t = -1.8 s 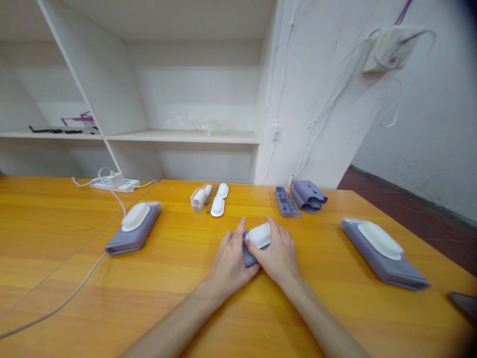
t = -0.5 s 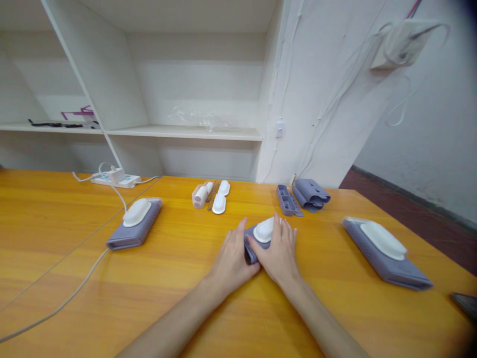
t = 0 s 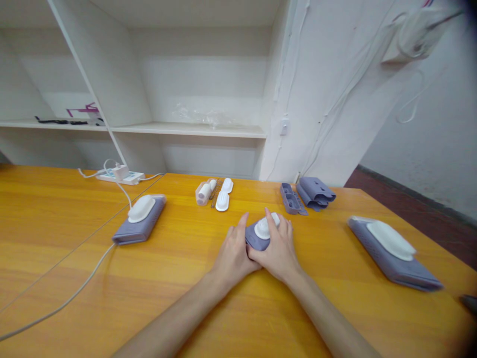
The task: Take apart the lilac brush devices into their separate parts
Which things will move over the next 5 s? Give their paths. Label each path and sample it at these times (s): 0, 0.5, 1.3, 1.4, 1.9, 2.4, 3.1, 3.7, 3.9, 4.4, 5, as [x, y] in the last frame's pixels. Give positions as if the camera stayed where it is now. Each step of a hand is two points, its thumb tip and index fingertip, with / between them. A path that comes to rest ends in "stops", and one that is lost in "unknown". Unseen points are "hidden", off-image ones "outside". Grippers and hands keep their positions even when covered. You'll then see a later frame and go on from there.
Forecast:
white oval brush head: [265, 227] [263, 228] [258, 232] [258, 230] [231, 188] [227, 178] stops
lilac body shell with keyhole slots: [259, 238] [261, 242] [272, 232] [272, 233] [268, 233] [269, 231] [268, 229] [267, 231] [268, 232] [260, 237] [277, 244]
lilac end cap: [252, 244] [253, 252] [252, 248] [252, 247] [251, 245] [252, 243] [251, 240] [252, 242] [253, 247] [240, 243] [267, 271]
left hand: [260, 258]/[247, 215] [261, 258]/[249, 215] [249, 248]/[261, 225] [246, 243]/[259, 222] [230, 190]/[225, 187] [230, 180]/[227, 177] [232, 179]/[228, 174] [242, 182]/[237, 175] [263, 215]/[253, 198] [256, 257]/[253, 224] [271, 260]/[263, 242]
right hand: [251, 243]/[266, 210] [254, 235]/[269, 212] [252, 251]/[265, 217] [254, 247]/[266, 215] [257, 240]/[264, 215] [258, 239]/[264, 216] [258, 237]/[263, 215] [275, 225]/[281, 211] [287, 220]/[289, 214] [278, 223]/[277, 216] [288, 220]/[291, 211]

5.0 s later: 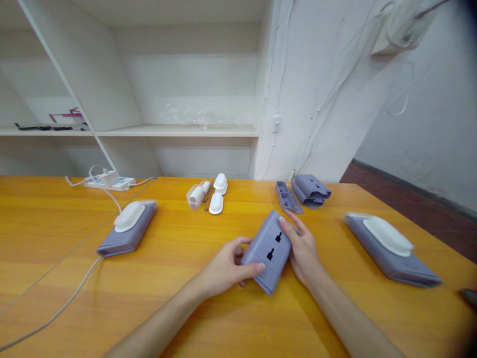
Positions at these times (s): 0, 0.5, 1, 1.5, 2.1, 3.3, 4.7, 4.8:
lilac body shell with keyhole slots: [271, 248] [271, 238] [262, 230] [262, 227] [259, 231] [247, 217] stops
lilac end cap: [261, 277] [258, 265] [254, 261] [251, 257] [254, 263] [258, 244] [260, 241] [261, 240]
left hand: [264, 266]/[257, 246] [263, 261]/[255, 236] [262, 262]/[255, 240] [261, 260]/[257, 243] [262, 264]/[259, 243] [249, 222]/[252, 220] stops
right hand: [282, 221]/[285, 211] [279, 221]/[275, 220] [265, 233]/[259, 225] [266, 231]/[261, 223] [259, 235]/[256, 223] [258, 242]/[253, 238] [258, 240]/[259, 237] [258, 241]/[258, 237]

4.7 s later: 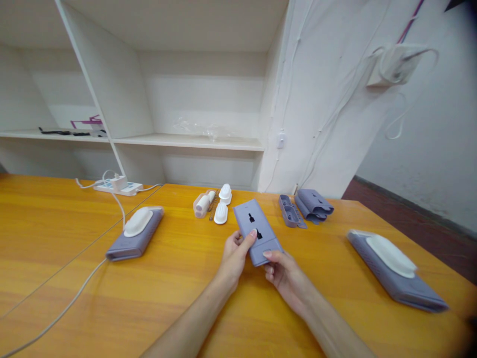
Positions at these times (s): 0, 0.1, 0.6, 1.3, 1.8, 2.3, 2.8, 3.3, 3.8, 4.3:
lilac body shell with keyhole slots: [254, 226] [254, 225] [256, 231] [256, 227] [251, 224] [246, 224] [249, 225] [251, 225] [250, 224] [237, 217]
lilac end cap: [266, 253] [266, 252] [263, 262] [263, 256] [263, 249] [262, 247] [263, 251] [265, 250] [263, 249] [265, 253]
left hand: [255, 232]/[257, 230] [255, 231]/[256, 229] [257, 238]/[257, 231] [255, 236]/[257, 229] [253, 232]/[253, 226] [250, 231]/[249, 226] [251, 234]/[251, 229] [253, 234]/[252, 229] [250, 229]/[249, 227] [239, 223]/[239, 223]
right hand: [264, 252]/[265, 249] [263, 252]/[264, 249] [262, 260]/[258, 251] [261, 259]/[261, 253] [260, 249]/[262, 247] [261, 247]/[258, 240] [261, 249]/[257, 249] [261, 249]/[262, 252] [260, 249]/[260, 251] [264, 254]/[264, 253]

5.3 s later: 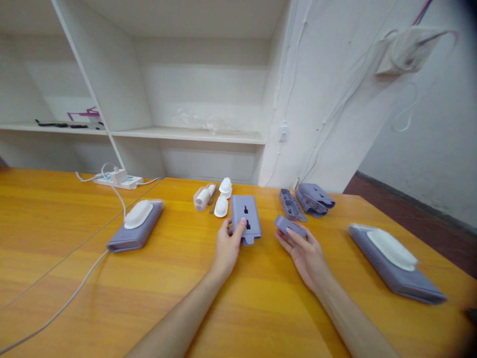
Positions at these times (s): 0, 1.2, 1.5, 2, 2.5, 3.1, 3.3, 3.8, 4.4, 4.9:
lilac body shell with keyhole slots: [246, 217] [255, 226] [279, 246] [332, 220] [329, 229] [327, 229] [326, 228] [327, 227] [335, 232] [335, 232]
lilac end cap: [291, 228] [277, 243] [275, 242] [271, 241] [263, 237] [257, 234] [256, 235] [256, 234] [257, 232] [265, 246]
lilac slotted plate with spring: hidden hidden [282, 208] [285, 213] [268, 207] [257, 201] [243, 200] [245, 201] [253, 195] [270, 203]
left hand: [244, 219]/[242, 219] [259, 244]/[240, 226] [275, 272]/[255, 243] [284, 275]/[288, 253] [275, 265]/[277, 250] [268, 256]/[267, 249] [267, 254]/[265, 249] [265, 253]/[264, 249] [264, 257]/[269, 246] [265, 262]/[268, 243]
right hand: [291, 230]/[294, 224] [273, 244]/[283, 223] [281, 269]/[307, 239] [301, 235]/[349, 221] [317, 238]/[337, 228] [325, 239]/[334, 230] [326, 237]/[334, 228] [325, 236]/[341, 229] [268, 247]/[265, 227] [268, 245]/[265, 233]

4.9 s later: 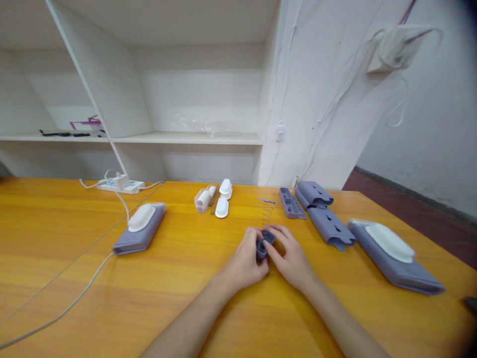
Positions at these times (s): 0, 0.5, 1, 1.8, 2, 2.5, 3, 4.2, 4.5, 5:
lilac end cap: [265, 244] [264, 241] [268, 244] [258, 228] [262, 233] [292, 221] [296, 208] [292, 202] stops
lilac slotted plate with spring: [268, 202] [290, 215] [299, 210] [255, 266] [230, 226] stops
left hand: [265, 259]/[267, 240] [268, 246]/[256, 224] [268, 238]/[269, 227] [251, 233]/[250, 219] [255, 235]/[255, 220] [260, 240]/[259, 225] [262, 242]/[261, 228] stops
right hand: [268, 242]/[264, 231] [273, 234]/[271, 232] [277, 228]/[275, 234] [269, 241]/[268, 229] [267, 245]/[270, 227] [289, 229]/[295, 235] [293, 211]/[296, 215] [289, 214]/[300, 204] [288, 213]/[306, 201] [288, 212]/[304, 201]

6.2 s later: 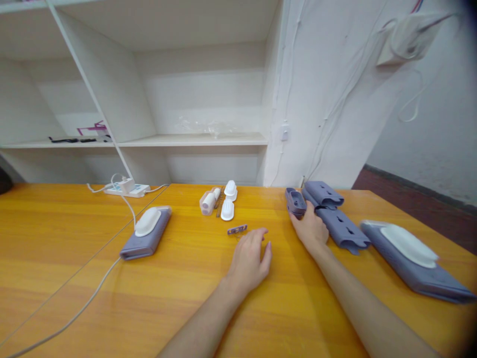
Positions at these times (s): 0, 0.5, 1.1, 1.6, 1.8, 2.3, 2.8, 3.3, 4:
lilac end cap: [297, 202] [284, 200] [284, 200] [284, 200] [284, 200] [284, 200] [284, 200] [284, 200] [303, 203]
lilac end cap: [296, 212] [283, 211] [283, 212] [283, 212] [283, 212] [283, 212] [283, 212] [281, 207] [299, 211]
flat lilac slotted plate: [308, 212] [308, 212] hidden hidden hidden [301, 210] [303, 257] stops
right hand: [292, 211]/[307, 203] [289, 219]/[294, 201] [298, 216]/[302, 198] [303, 219]/[301, 204] [301, 212]/[302, 198] [302, 222]/[307, 202] [289, 219]/[295, 207] [280, 207]/[290, 195] [299, 208]/[311, 204]

